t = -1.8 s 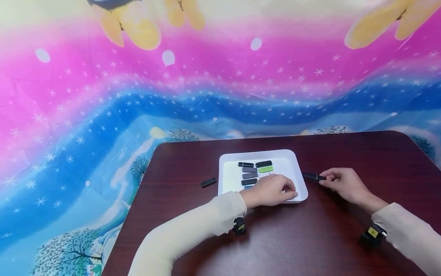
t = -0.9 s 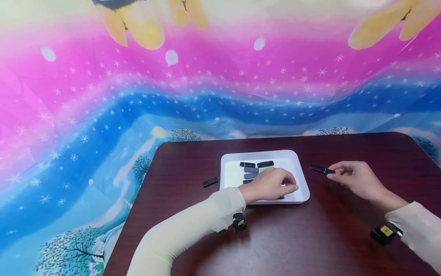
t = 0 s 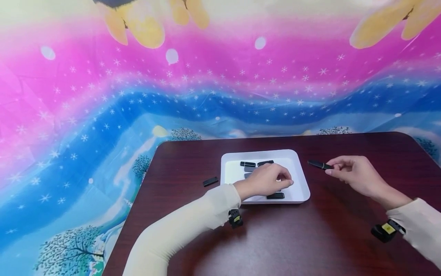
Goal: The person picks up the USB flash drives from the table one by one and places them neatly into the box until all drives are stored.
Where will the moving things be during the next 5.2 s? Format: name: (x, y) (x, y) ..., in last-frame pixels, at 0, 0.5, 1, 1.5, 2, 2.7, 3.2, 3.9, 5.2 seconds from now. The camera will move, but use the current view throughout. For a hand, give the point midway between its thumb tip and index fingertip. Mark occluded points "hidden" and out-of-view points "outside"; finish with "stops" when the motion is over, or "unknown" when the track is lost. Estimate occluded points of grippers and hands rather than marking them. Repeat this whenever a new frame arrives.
black rounded USB flash drive: (319, 165) (316, 164) (312, 165) (304, 164) (296, 163) (289, 163) (286, 162) (283, 165) (282, 168)
left hand: (295, 183) (292, 181) (287, 179) (282, 177) (278, 177) (275, 176) stops
right hand: (331, 169) (327, 169) (322, 170) (316, 169) (306, 167) (298, 166) (293, 166) (292, 168) (286, 168)

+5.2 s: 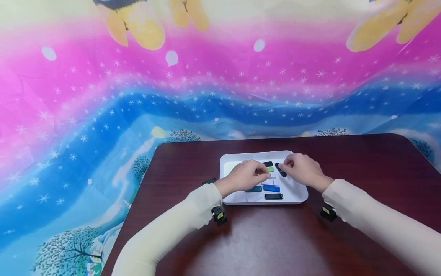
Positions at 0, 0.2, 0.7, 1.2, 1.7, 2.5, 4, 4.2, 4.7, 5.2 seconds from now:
left hand: (272, 176) (268, 178) (258, 177) (245, 176) (234, 177) (214, 176) (207, 185) stops
right hand: (284, 169) (284, 170) (280, 172) (272, 177) (267, 178) (257, 181) (246, 184) stops

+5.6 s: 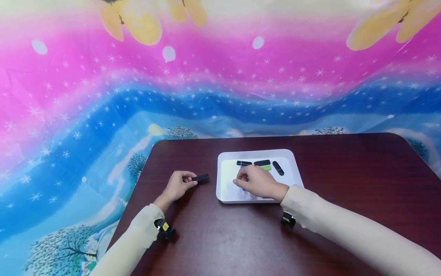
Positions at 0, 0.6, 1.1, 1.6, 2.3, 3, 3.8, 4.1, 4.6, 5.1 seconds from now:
black rectangular USB flash drive: (201, 178) (198, 174) (198, 170) (201, 166) (210, 163) (220, 162) (223, 159) (226, 161) (231, 164) (234, 165)
left hand: (199, 181) (196, 177) (196, 174) (199, 169) (207, 166) (217, 165) (220, 161) (223, 163) (226, 166) (231, 168)
right hand: (238, 183) (236, 183) (238, 181) (241, 181) (246, 180) (251, 177) (262, 173) (266, 172) (274, 170) (275, 169)

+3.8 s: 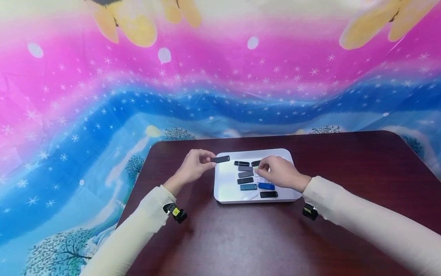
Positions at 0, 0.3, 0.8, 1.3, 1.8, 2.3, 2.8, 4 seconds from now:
black rectangular USB flash drive: (220, 159) (223, 161) (228, 164) (231, 165) (232, 166) (232, 166) (230, 167) (231, 170)
left hand: (218, 162) (220, 163) (224, 166) (228, 168) (230, 168) (229, 166) (229, 167) (227, 170)
right hand: (259, 173) (264, 172) (271, 169) (272, 168) (271, 169) (267, 170) stops

